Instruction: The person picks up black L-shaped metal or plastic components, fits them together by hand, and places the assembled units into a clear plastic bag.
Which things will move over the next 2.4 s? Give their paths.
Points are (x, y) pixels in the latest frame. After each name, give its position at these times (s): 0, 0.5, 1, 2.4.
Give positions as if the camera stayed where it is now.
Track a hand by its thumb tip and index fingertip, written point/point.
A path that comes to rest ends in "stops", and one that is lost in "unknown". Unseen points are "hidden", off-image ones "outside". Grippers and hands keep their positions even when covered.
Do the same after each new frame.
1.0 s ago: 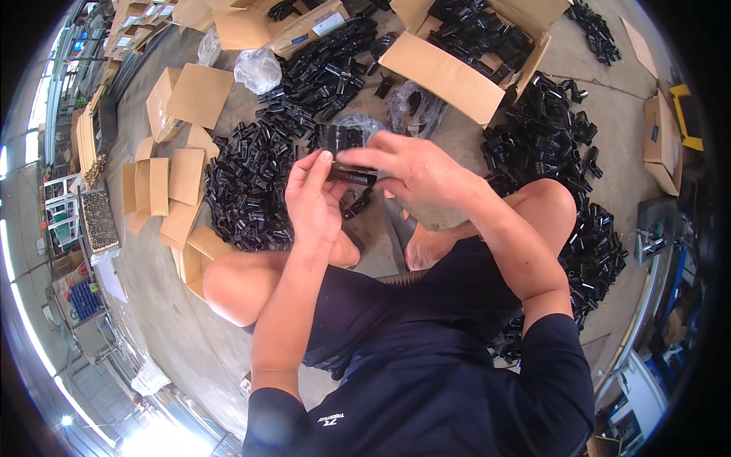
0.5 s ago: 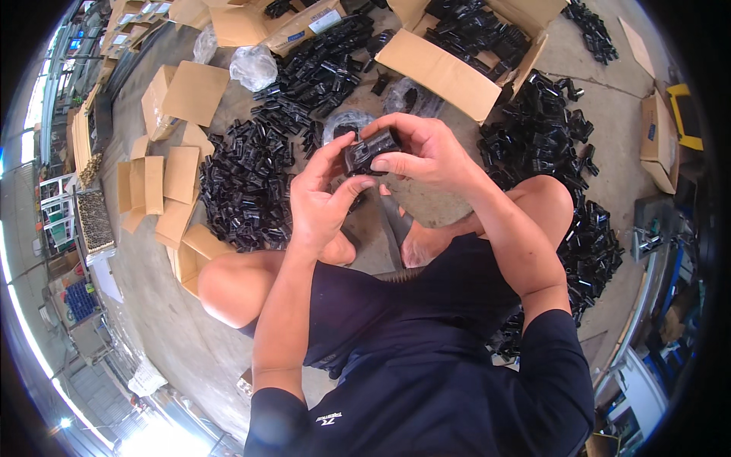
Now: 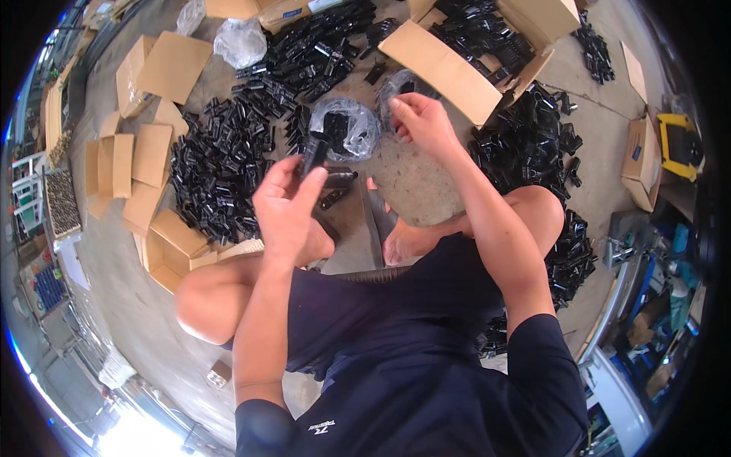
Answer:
black metal pipe joint: (313, 160) (275, 159) (306, 167) (347, 186)
left hand: (318, 172)/(310, 155) (286, 173)/(269, 160) (308, 179)/(289, 161) (355, 198)/(340, 176)
right hand: (390, 105)/(389, 108) (338, 131)/(339, 126) (336, 134)/(337, 129) (372, 188)/(359, 178)

